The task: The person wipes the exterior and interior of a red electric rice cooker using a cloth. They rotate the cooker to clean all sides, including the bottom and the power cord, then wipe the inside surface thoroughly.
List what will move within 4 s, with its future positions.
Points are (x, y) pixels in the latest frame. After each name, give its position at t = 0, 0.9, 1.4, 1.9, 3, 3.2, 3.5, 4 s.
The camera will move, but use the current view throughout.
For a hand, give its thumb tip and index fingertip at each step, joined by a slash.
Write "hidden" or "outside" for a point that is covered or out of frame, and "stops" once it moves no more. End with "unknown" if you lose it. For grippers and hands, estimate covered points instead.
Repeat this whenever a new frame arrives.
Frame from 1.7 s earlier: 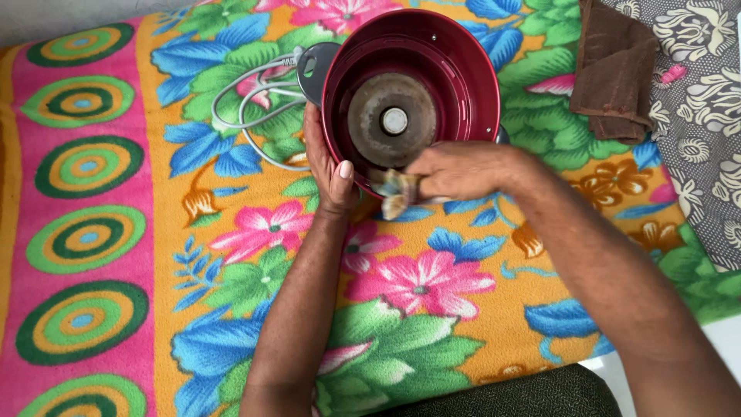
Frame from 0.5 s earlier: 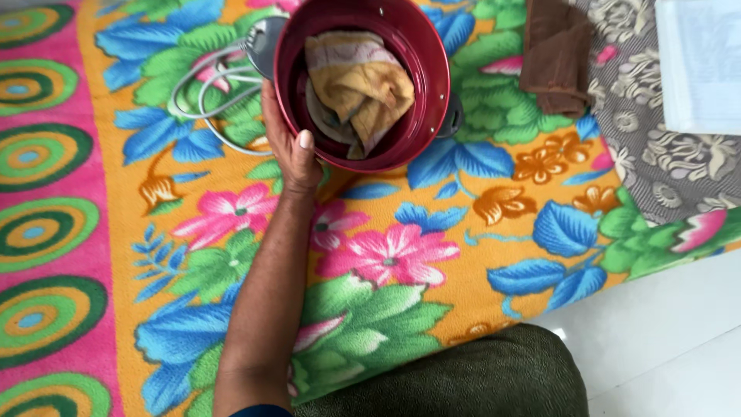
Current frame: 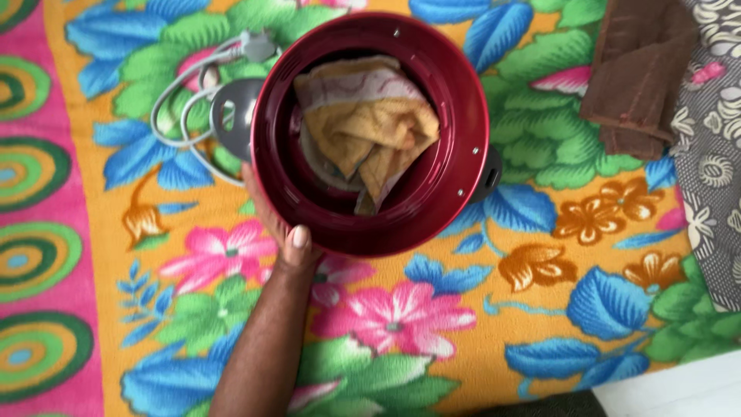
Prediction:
red electric rice cooker: (370, 133) (372, 78) (371, 81) (370, 84) (360, 82) (361, 91) (356, 90) (364, 87)
yellow striped cloth: (366, 130) (318, 99) (339, 137) (364, 108) (315, 105) (328, 97) (374, 149) (305, 65)
left hand: (302, 231)/(246, 157) (303, 146)/(253, 70) (299, 148)/(249, 66) (303, 156)/(251, 62) (288, 159)/(243, 69) (283, 160)/(247, 68) (280, 159)/(247, 68) (279, 152)/(252, 63)
right hand: (647, 396)/(645, 390) (370, 119)/(341, 49) (375, 149)/(364, 153) (395, 87)/(384, 69) (335, 123)/(288, 94) (325, 96)/(309, 82) (399, 109)/(395, 86) (328, 58)/(332, 30)

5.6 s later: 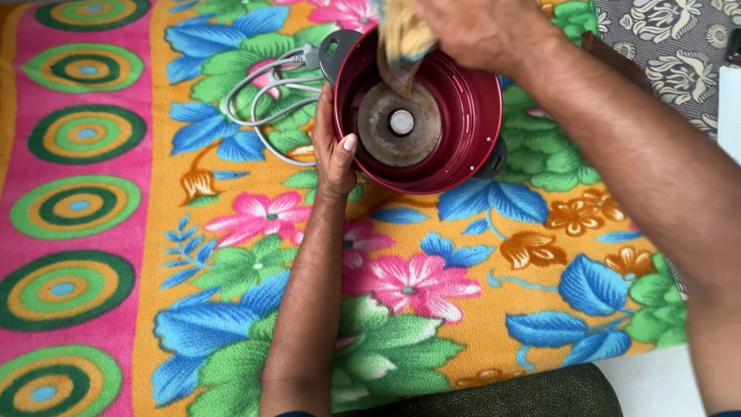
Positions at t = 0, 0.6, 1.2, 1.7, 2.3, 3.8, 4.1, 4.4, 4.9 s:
red electric rice cooker: (417, 109) (413, 111) (422, 108) (420, 108) (349, 84) (412, 68) (409, 67) (411, 68) (406, 63)
yellow striped cloth: (403, 37) (428, 37) (428, 185) (405, 70) (493, 67) (459, 54) (475, 63) (475, 51) (466, 52)
left hand: (353, 142)/(330, 84) (356, 139)/(330, 83) (357, 136)/(334, 86) (356, 135)/(335, 85) (253, 128)/(273, 89) (409, 138)/(365, 79) stops
right hand: (429, 30)/(419, 12) (447, 43)/(458, 49) (463, 177)/(447, 191) (440, 78)/(403, 52) (479, 98)/(470, 79) (475, 73)/(480, 60) (474, 94)/(485, 65) (473, 68)/(487, 44) (471, 71)/(474, 51)

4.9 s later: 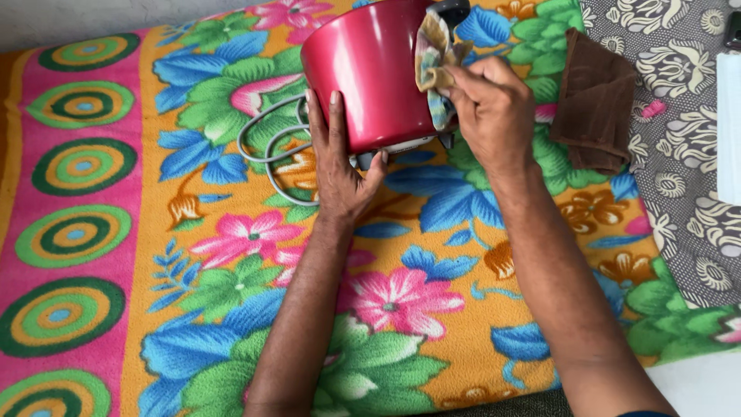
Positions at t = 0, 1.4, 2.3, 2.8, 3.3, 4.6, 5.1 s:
yellow striped cloth: (438, 65) (447, 75) (401, 12) (429, 82) (394, 60) (471, 98) (454, 88)
left hand: (386, 151)/(334, 95) (394, 150)/(341, 92) (396, 149)/(342, 91) (395, 152)/(344, 92) (392, 147)/(336, 89) (368, 159)/(315, 93) (325, 122)/(282, 88)
right hand: (445, 83)/(445, 64) (460, 90)/(458, 79) (414, 18)/outside (416, 143)/(440, 74) (385, 123)/(393, 55) (481, 97)/(468, 84) (450, 92)/(435, 99)

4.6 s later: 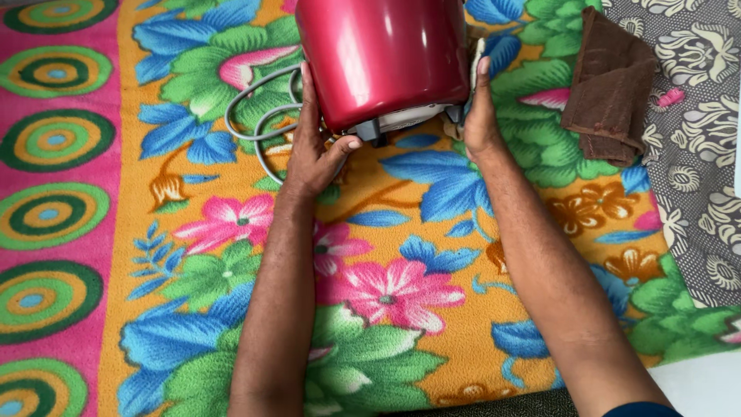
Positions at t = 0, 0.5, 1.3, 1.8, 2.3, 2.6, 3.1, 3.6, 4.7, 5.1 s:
red electric rice cooker: (384, 58) (361, 59) (364, 60) (362, 60) (339, 55) (328, 57) (342, 57) (367, 47) (363, 40) (359, 43)
yellow striped cloth: (476, 70) (457, 58) (425, 62) (419, 68) (324, 78) (384, 111) (447, 40) (455, 58) (448, 72) (445, 67)
left hand: (360, 138)/(303, 63) (313, 96)/(266, 58) (325, 82)/(283, 56) (319, 73)/(280, 51) (260, 69)/(259, 59) (251, 74)/(267, 77) (283, 78)/(263, 67) (358, 96)/(298, 68) (320, 42)/(265, 26) (304, 40)/(257, 26)
right hand: (487, 68)/(473, 54) (452, 62)/(435, 71) (363, 136)/(358, 96) (371, 142)/(377, 73) (331, 167)/(315, 141) (378, 129)/(379, 119) (406, 86)/(430, 32) (454, 45)/(462, 15) (456, 64)/(462, 53) (443, 70)/(432, 54)

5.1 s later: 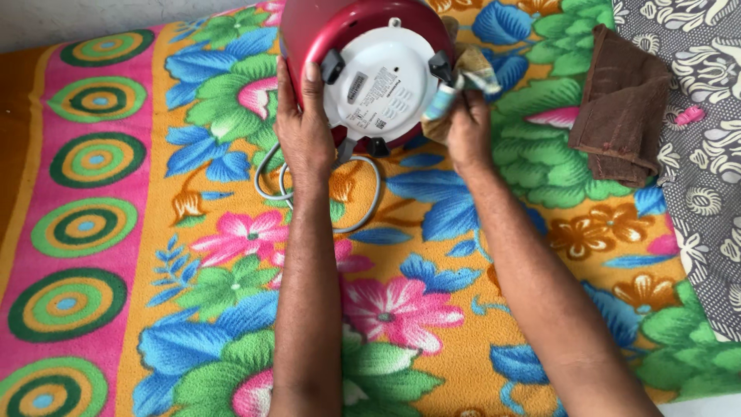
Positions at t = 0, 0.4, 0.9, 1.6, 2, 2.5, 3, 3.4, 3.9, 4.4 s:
red electric rice cooker: (368, 70) (338, 64) (325, 68) (349, 87) (371, 81) (385, 81) (398, 84) (389, 81) (380, 89) (373, 73)
yellow striped cloth: (461, 88) (405, 143) (423, 88) (408, 161) (488, 76) (402, 99) (397, 100) (440, 75) (491, 57) (410, 102)
left hand: (312, 70)/(278, 58) (252, 76)/(273, 74) (236, 89)/(259, 84) (264, 100)/(284, 93) (306, 89)/(289, 77) (348, 97)/(315, 60) (349, 90)/(327, 58) (332, 93)/(316, 59) (342, 141)/(297, 57) (372, 131)/(284, 60)
right hand: (459, 91)/(449, 76) (401, 146)/(400, 135) (421, 115)/(405, 99) (430, 91)/(406, 96) (526, 39)/(505, 51) (374, 124)/(365, 97) (372, 133)/(359, 115) (463, 65)/(457, 56) (477, 68)/(456, 56) (380, 122)/(401, 82)

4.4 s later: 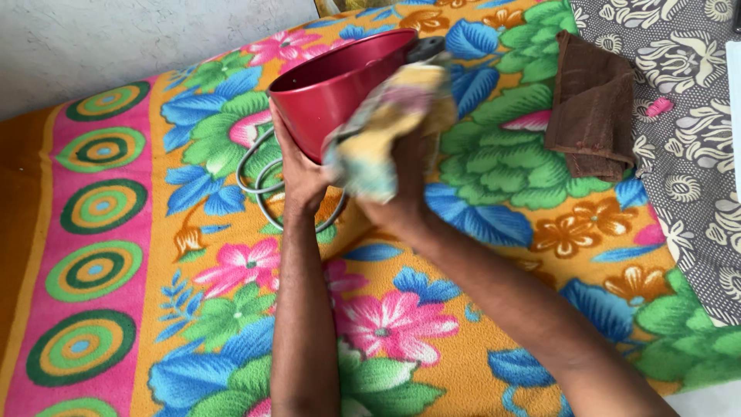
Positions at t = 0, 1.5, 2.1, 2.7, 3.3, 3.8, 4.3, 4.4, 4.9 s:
red electric rice cooker: (350, 102) (351, 119) (349, 124) (353, 133) (343, 130) (347, 125) (348, 129) (340, 126) (363, 135)
yellow striped cloth: (388, 125) (402, 146) (403, 143) (389, 141) (409, 142) (387, 155) (470, 87) (478, 97) (482, 135)
left hand: (354, 156)/(267, 99) (366, 143)/(262, 90) (352, 138)/(268, 85) (350, 154)/(270, 98) (340, 147)/(259, 98) (341, 144)/(259, 95) (339, 148)/(261, 99) (333, 148)/(256, 101) (357, 169)/(283, 101)
right hand: (362, 146)/(378, 107) (410, 117)/(438, 68) (385, 144)/(402, 88) (384, 116)/(397, 97) (388, 124)/(393, 91) (377, 157)/(442, 87) (444, 99)/(427, 88) (422, 113)/(411, 110) (428, 143)/(440, 110)

